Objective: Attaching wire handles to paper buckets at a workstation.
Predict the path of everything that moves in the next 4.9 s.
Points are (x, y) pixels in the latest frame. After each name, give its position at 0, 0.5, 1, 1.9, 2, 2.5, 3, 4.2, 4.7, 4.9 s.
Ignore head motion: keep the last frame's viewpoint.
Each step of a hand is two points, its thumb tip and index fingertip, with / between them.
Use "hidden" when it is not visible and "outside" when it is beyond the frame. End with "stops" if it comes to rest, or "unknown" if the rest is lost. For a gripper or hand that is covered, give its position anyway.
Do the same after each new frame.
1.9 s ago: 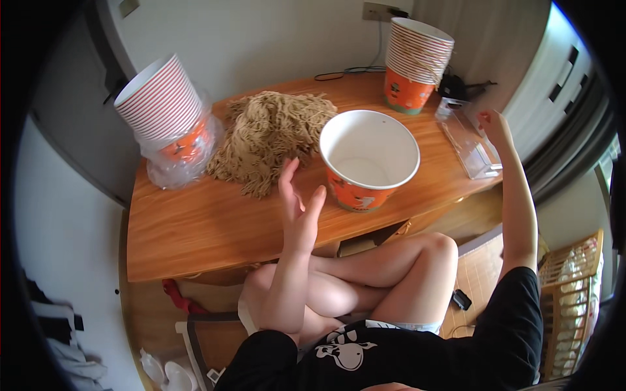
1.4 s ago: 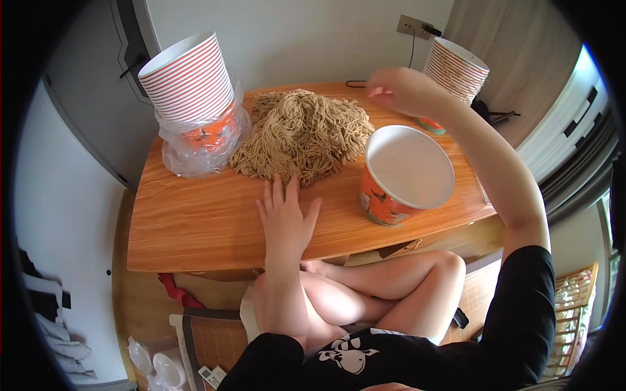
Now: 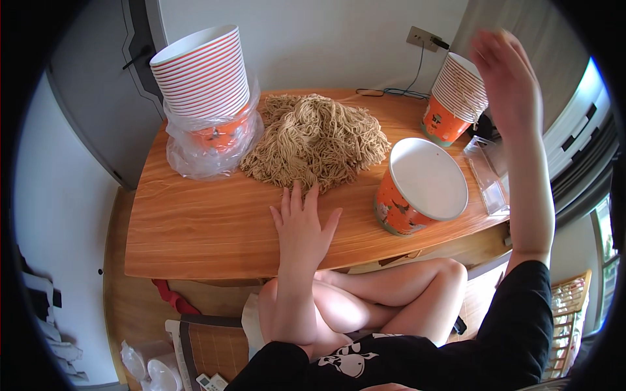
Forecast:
tan string handle: (458, 65) (437, 229) (426, 253) (419, 255) (416, 256) (395, 274) (394, 268) (406, 251) stops
left hand: (334, 211)/(313, 185) (426, 286)/(423, 254) (429, 279)/(422, 261) (419, 269)/(415, 264) (416, 269)/(415, 263) (395, 249)/(396, 260) (397, 247)/(391, 265) (405, 250)/(407, 248) stops
right hand: (505, 42)/(492, 30) (430, 261)/(438, 255) (416, 277)/(422, 274) (413, 272)/(421, 271) (407, 275)/(416, 274) (385, 290)/(391, 283) (380, 328)/(370, 313) (417, 252)/(420, 248) (417, 246)/(421, 243) (414, 245)/(418, 244)

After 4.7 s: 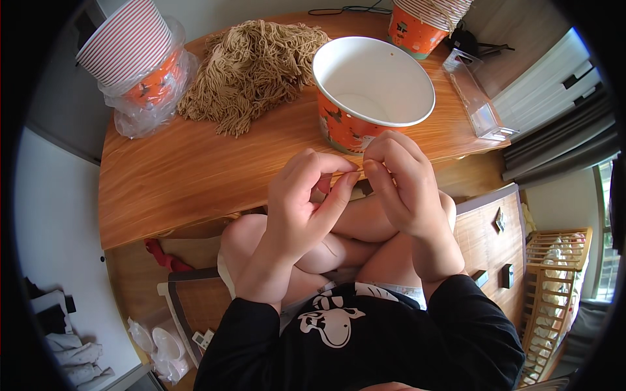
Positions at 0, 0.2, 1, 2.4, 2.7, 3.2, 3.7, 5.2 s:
orange paper bucket: (371, 94) (371, 94) (369, 90) (360, 93) (366, 97) (385, 95) (389, 94) (359, 93)
tan string handle: (349, 173) (349, 174) (321, 156) (348, 133) (340, 137) (383, 148) (374, 139) (367, 163)
left hand: (350, 177)/(347, 169) (350, 177)/(349, 169) (333, 152)/(330, 148) (341, 144)/(335, 140) (347, 147)/(337, 139) (381, 163)/(387, 152) (368, 151)/(376, 150) (362, 148)/(362, 141)
right hand: (366, 167)/(370, 163) (362, 165)/(368, 165) (392, 122)/(391, 105) (361, 122)/(357, 120) (375, 115)/(372, 108) (396, 166)/(394, 155) (371, 184)/(382, 171) (358, 205)/(364, 195)

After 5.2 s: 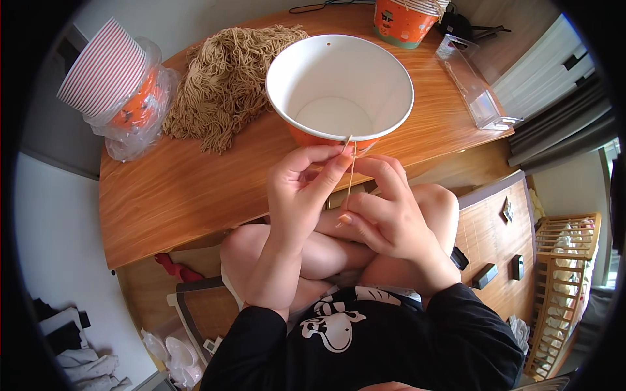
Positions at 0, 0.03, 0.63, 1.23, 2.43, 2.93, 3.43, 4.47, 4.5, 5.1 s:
orange paper bucket: (338, 96) (339, 96) (341, 97) (343, 96) (344, 94) (340, 91) (328, 91) stops
tan string handle: (351, 174) (350, 174) (350, 160) (353, 154) (354, 153) (349, 144) stops
right hand: (345, 218)/(351, 208) (343, 218)/(349, 208) (356, 194)/(362, 186) (363, 169)/(366, 157) (367, 166)/(368, 155) (362, 155)/(357, 141) (353, 144)/(345, 132) (362, 142)/(345, 134) stops

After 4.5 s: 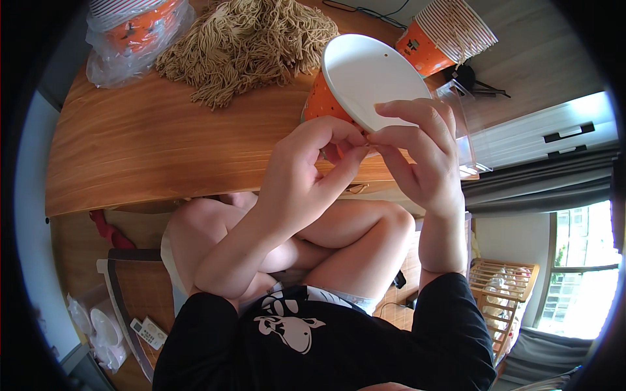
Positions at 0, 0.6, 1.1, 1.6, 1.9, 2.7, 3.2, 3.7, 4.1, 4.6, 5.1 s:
right hand: (379, 147)/(374, 135) (380, 145)/(378, 134) (373, 146)/(371, 134) (373, 147)/(370, 130) (373, 148)/(373, 132) (375, 150)/(375, 140) (371, 150)/(377, 141) (368, 157)/(374, 147) (369, 158)/(375, 149) (374, 147)/(375, 135) (367, 142)/(367, 127)

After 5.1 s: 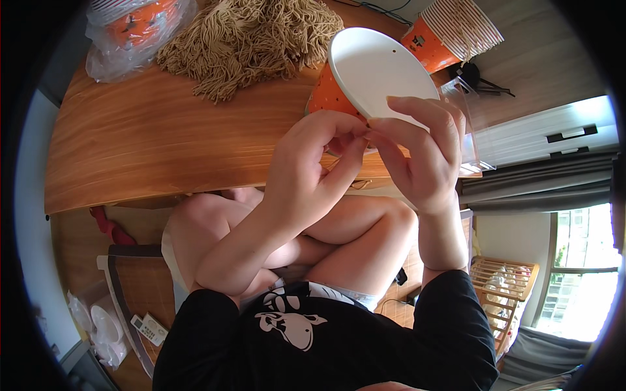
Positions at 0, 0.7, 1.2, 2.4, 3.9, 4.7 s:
right hand: (374, 138)/(375, 122) (376, 143)/(380, 133) (375, 143)/(375, 128) (381, 143)/(381, 132) (368, 157)/(380, 149) (374, 151)/(382, 146)

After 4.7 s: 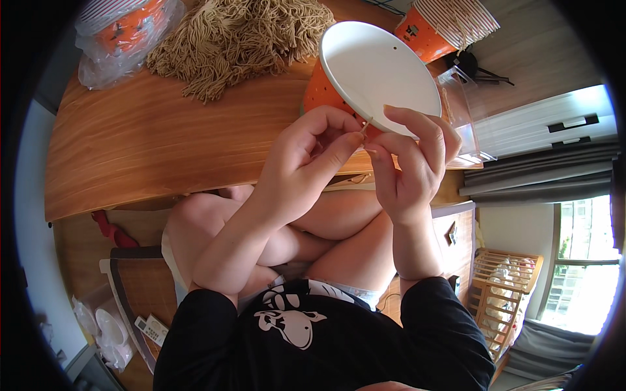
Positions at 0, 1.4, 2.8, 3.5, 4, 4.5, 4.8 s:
right hand: (366, 144)/(374, 138) (361, 151)/(373, 145) (369, 136)/(369, 120) (374, 136)/(374, 125) stops

